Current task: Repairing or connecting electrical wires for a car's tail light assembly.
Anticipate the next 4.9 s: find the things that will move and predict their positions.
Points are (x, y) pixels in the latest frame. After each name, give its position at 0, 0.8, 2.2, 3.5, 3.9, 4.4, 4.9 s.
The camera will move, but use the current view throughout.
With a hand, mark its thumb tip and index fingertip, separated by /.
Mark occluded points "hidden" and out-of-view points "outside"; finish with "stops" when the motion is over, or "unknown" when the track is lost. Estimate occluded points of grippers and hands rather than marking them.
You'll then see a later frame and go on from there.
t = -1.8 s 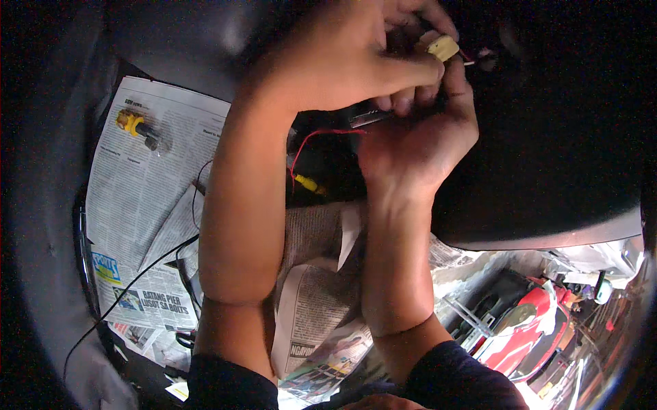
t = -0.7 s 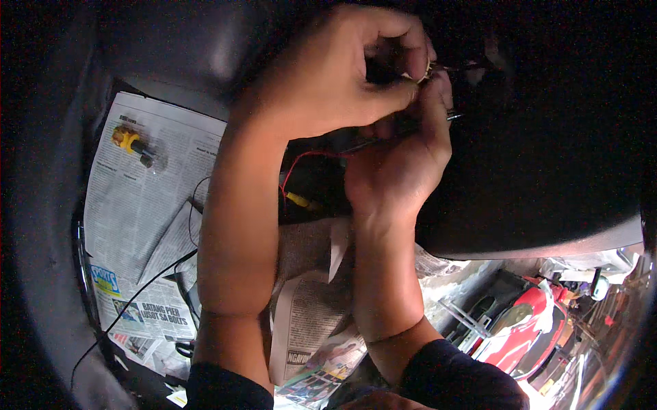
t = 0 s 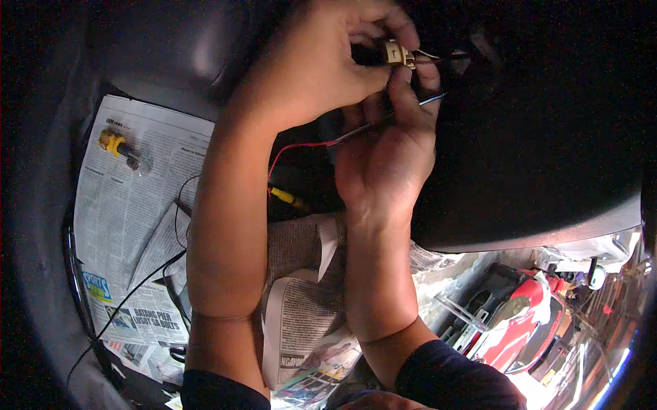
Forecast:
slim metal utility knife with green slider: (388, 118) (388, 125) (384, 131) (382, 113) (406, 89) (451, 88) (446, 102)
left hand: (412, 75)/(420, 49) (414, 82)/(422, 55) (400, 83)/(432, 41) (417, 55)/(419, 67) (403, 63)/(404, 58) (409, 63)/(406, 55) (405, 74)/(408, 55)
right hand: (409, 71)/(417, 55) (408, 76)/(414, 64) (401, 83)/(409, 66) (420, 75)/(407, 53) (433, 61)/(396, 33) (431, 54)/(398, 28) (423, 68)/(397, 39)

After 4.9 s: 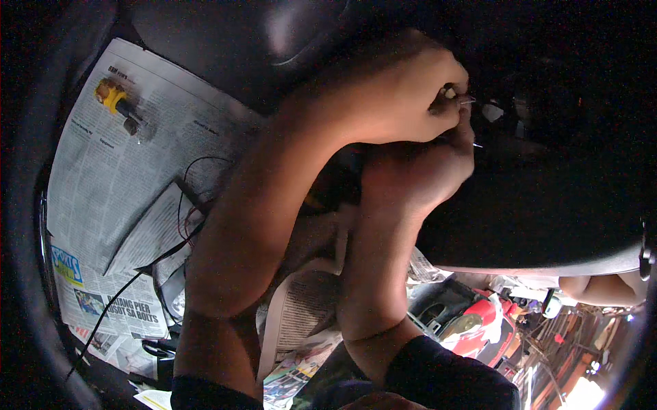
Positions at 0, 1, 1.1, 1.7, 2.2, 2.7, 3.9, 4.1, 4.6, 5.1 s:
cream plastic wire connector: (450, 92) (447, 81) (447, 80) (442, 79) (442, 81) (444, 83) (446, 78) (448, 78) (441, 79) (441, 81)
slim metal utility knife with green slider: (475, 146) (457, 126) (432, 129) (434, 135) (434, 138) (436, 138) (424, 139) stops
left hand: (448, 111)/(452, 94) (461, 98)/(445, 93) (469, 95)/(451, 94) (463, 101)/(462, 90) (464, 104)/(465, 92) (465, 105)/(470, 92) (470, 104)/(466, 96) (469, 101)/(463, 95) (462, 104)/(463, 93) (464, 106)/(465, 95)
right hand: (463, 110)/(451, 78) (450, 118)/(447, 87) (453, 116)/(451, 87) (465, 120)/(457, 96) (462, 122)/(460, 102) (459, 120)/(460, 95) (450, 122)/(446, 90) (454, 122)/(458, 92) stops

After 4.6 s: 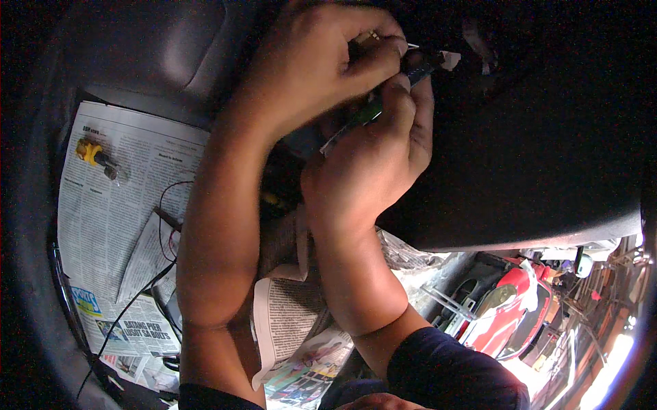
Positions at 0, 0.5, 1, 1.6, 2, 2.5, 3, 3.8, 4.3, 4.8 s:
cream plastic wire connector: (369, 38) (369, 39) (368, 36) (367, 35) (365, 34) (364, 33) hidden hidden (373, 25) (366, 25)
slim metal utility knife with green slider: (374, 109) (374, 109) (370, 108) (364, 110) (360, 110) (359, 110) (360, 110) (359, 111) (374, 115) (362, 116)
left hand: (401, 57)/(402, 44) (404, 58)/(404, 46) (406, 56)/(407, 47) (405, 56)/(403, 52) (406, 53)/(404, 50) (402, 54)/(400, 51) (397, 52)/(397, 50) (405, 51)/(401, 39) (410, 44)/(398, 43) (410, 38)/(400, 46)
right hand: (401, 81)/(391, 51) (400, 79)/(391, 46) (392, 82)/(379, 49) (384, 84)/(377, 47) (382, 80)/(378, 43) (383, 81)/(376, 44) (378, 82)/(374, 45) (393, 79)/(384, 45) (409, 93)/(391, 82) (394, 93)/(375, 74)

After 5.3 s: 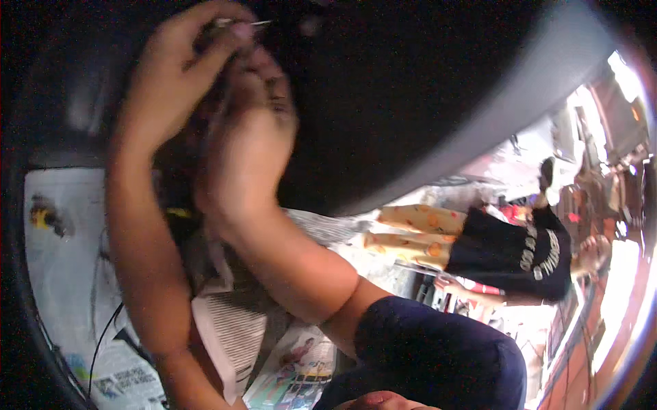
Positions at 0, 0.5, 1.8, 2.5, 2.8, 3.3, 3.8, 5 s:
cream plastic wire connector: (223, 23) (215, 28) hidden hidden hidden hidden hidden (238, 55)
slim metal utility knife with green slider: (226, 97) (221, 72) hidden hidden outside (380, 295) (359, 333) (246, 186)
left hand: (230, 33)/(232, 24) (235, 30)/(229, 22) (102, 73)/(108, 53) (256, 332)/(223, 315) (190, 335)/(150, 335) (340, 341)/(331, 322) (358, 379)/(348, 374) (256, 51)/(253, 29)
right hand: (242, 71)/(243, 51) (230, 68)/(237, 47) (106, 128)/(110, 135) (118, 302)/(93, 262) (327, 402)/(297, 402) (386, 306)/(374, 297) (368, 339)/(356, 333) (246, 197)/(226, 174)

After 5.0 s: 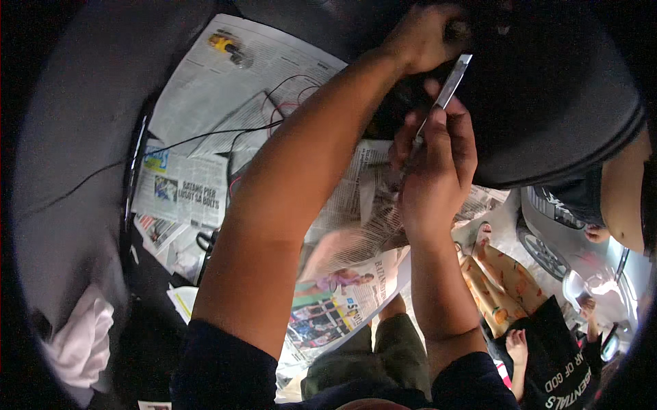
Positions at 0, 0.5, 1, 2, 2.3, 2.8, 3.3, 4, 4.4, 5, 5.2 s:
slim metal utility knife with green slider: (439, 105) (463, 48) (463, 40) (475, 41) (476, 39) (477, 40) (481, 38) (482, 37) (485, 37) (483, 40) (482, 41)
left hand: (472, 34)/(472, 18) (469, 6)/(471, 2) (465, 6)/(462, 5) (463, 12)/(464, 7) (461, 10)/(463, 6) (460, 9)/(462, 2) (461, 9)/(461, 1) (462, 6)/outside (463, 6)/outside (466, 7)/outside (470, 16)/(470, 7)
right hand: (438, 109)/(428, 91) (453, 53)/(467, 45) (456, 48)/(466, 39) (470, 47)/(475, 41) (469, 49)/(478, 42) (470, 47)/(481, 42) (477, 47)/(484, 42) (470, 39)/(479, 35) (476, 43)/(486, 36) (478, 46)/(479, 40) (473, 48)/(476, 39)

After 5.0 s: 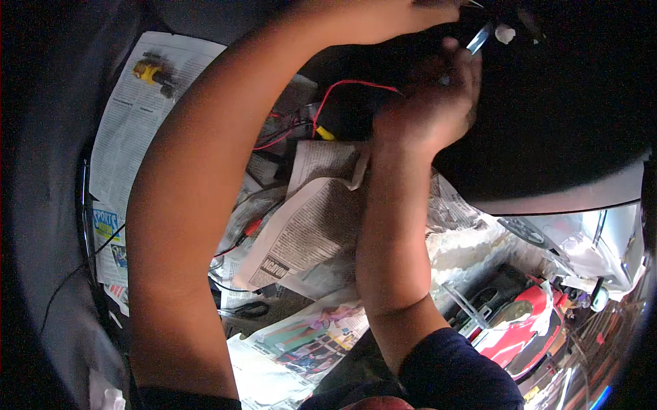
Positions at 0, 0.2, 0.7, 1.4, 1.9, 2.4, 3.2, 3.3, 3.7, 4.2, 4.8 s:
cream plastic wire connector: hidden hidden hidden (440, 8) (443, 7) outside outside outside outside outside outside
slim metal utility knife with green slider: (472, 47) (471, 48) (470, 54) (444, 59) (445, 68) (429, 78) (469, 51) (466, 46) (465, 41) (461, 42) (466, 47)
left hand: (461, 10)/outside (465, 21)/(462, 9) (474, 16)/(468, 11) (459, 19)/(469, 11) (457, 28)/(458, 19) (467, 29)/(462, 21) (476, 23)/outside (471, 24)/outside (469, 25)/outside (463, 23)/outside (471, 17)/outside
right hand: (465, 55)/(467, 46) (461, 57)/(462, 45) (454, 56)/(446, 40) (451, 67)/(442, 53) (446, 76)/(436, 66) (457, 79)/(435, 68) (455, 59)/(460, 51) (454, 59)/(459, 52) (452, 52)/(456, 45) (450, 54)/(453, 48) (450, 59)/(463, 51)

